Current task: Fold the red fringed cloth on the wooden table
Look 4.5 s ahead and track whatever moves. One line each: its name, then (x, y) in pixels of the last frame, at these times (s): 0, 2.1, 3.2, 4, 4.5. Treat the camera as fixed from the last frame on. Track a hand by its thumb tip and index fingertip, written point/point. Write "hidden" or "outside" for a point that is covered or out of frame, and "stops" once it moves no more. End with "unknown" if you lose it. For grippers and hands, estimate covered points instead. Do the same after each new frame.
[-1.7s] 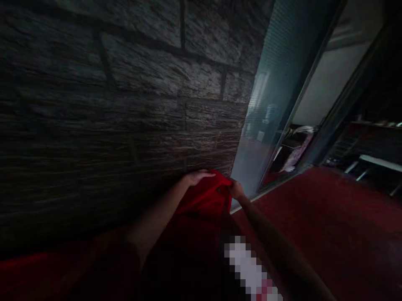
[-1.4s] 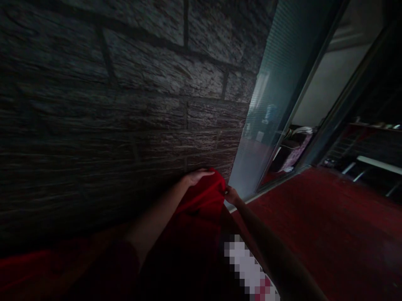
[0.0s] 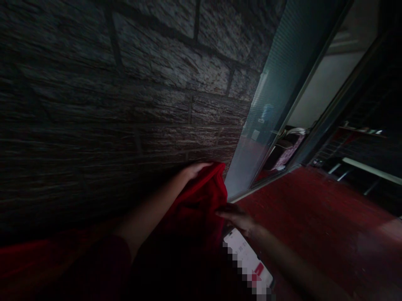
red fringed cloth: (196, 207) (194, 219) (194, 218) (189, 219) (189, 220)
left hand: (214, 165)/(214, 169) (214, 179)/(214, 180) (212, 177)/(210, 175) (192, 187)/(186, 189) (160, 198)/(153, 195)
right hand: (217, 212)/(215, 207) (184, 259)/(185, 262) (216, 185)/(217, 184) (217, 188)/(218, 187) unknown

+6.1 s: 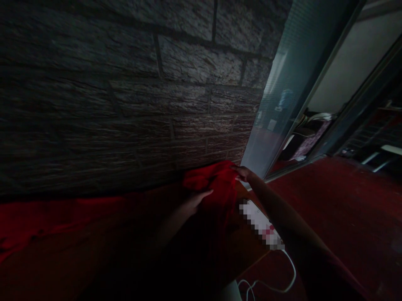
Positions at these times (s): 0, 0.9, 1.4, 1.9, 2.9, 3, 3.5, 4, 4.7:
red fringed cloth: (212, 192) (143, 231) (117, 279) (124, 267) (120, 267) (120, 268) (115, 270) (119, 268) (108, 284)
left hand: (215, 190)/(213, 189) (113, 242)/(118, 231) outside (88, 247)/(91, 237) (83, 257)/(100, 233) (79, 257)/(98, 234) (79, 260)/(94, 230) (80, 261)/(96, 233) (84, 272)/(92, 234)
right hand: (230, 167)/(231, 168) (190, 183)/(187, 180) (165, 220)/(168, 210) (159, 211)/(164, 207) (167, 220)/(162, 201) (169, 219)/(162, 202) (158, 222)/(148, 210) (161, 226)/(151, 215) outside

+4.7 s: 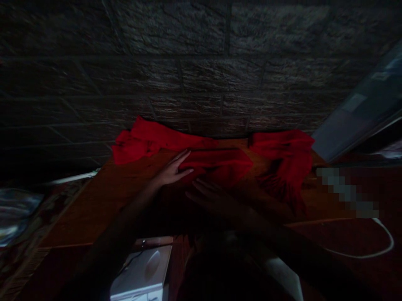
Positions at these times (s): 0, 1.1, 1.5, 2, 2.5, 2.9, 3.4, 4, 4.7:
left hand: (192, 171)/(191, 152) (226, 151)/(224, 150) (238, 144)/(234, 150) (236, 149)/(234, 152) (213, 146)/(209, 154) (205, 158)/(206, 147) (199, 161)/(207, 153) (196, 161)/(210, 154) (204, 163)/(206, 163)
right hand: (204, 210)/(188, 195) (243, 165)/(245, 159) (246, 157)/(243, 152) (247, 160)/(242, 157) (242, 155)/(235, 156) (240, 158)/(235, 144) (235, 156)/(225, 146) (229, 155)/(225, 153) (228, 159)/(223, 158)

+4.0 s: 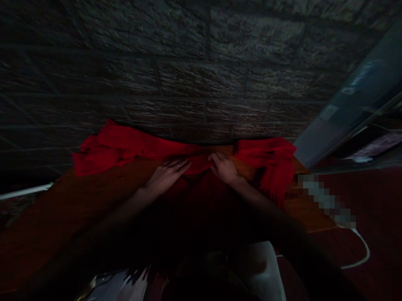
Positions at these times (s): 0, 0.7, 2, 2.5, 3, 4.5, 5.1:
left hand: (176, 172)/(192, 164) (185, 175)/(188, 174) (184, 174)/(181, 159) (171, 166)/(164, 172) (171, 169)/(167, 166) (168, 171)/(167, 164) (162, 175)/(166, 162)
right hand: (213, 165)/(209, 162) (211, 170)/(206, 169) (204, 166)/(212, 152) (214, 161)/(224, 166) (216, 161)/(218, 158) (169, 193)/(172, 193) (183, 180)/(176, 171)

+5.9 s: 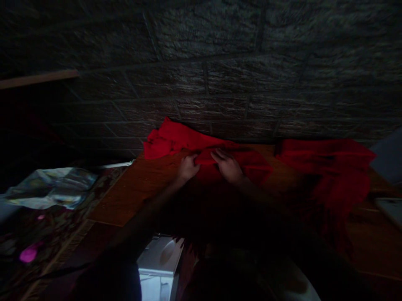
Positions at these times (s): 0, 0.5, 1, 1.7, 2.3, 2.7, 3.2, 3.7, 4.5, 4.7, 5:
left hand: (199, 163)/(202, 157) (198, 164)/(202, 151) (197, 165)/(200, 153) (206, 167)/(206, 153) (201, 150)/(203, 146) (211, 159)/(212, 150) (218, 168)/(218, 152) (218, 169)/(224, 158) (219, 171)/(220, 155) (218, 169)/(221, 156) (239, 189)/(248, 175)
right hand: (218, 162)/(211, 153) (218, 164)/(212, 158) (219, 165)/(213, 158) (220, 160)/(219, 151) (227, 156)/(236, 148) (219, 155)/(227, 145) (246, 165)/(249, 159) (245, 203)/(239, 202) (260, 165)/(262, 151) (263, 163)/(264, 157) (264, 161)/(264, 159)

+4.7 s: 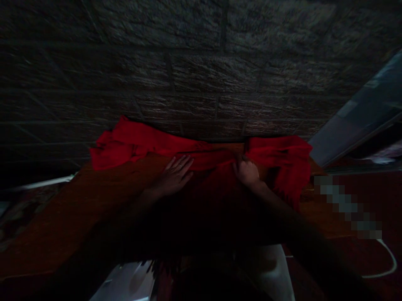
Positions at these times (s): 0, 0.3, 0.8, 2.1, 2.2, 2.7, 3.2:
left hand: (192, 175)/(194, 161) (215, 194)/(223, 177) (231, 187)/(232, 174) (221, 176)/(219, 174) (220, 167)/(217, 158) (217, 189)/(219, 178) (195, 175)/(192, 161)
right hand: (235, 163)/(236, 157) (235, 161)/(236, 159) (236, 161)/(232, 149) (235, 149)/(233, 145) (227, 149)/(227, 145) (220, 157)/(224, 147) (225, 155)/(230, 147)

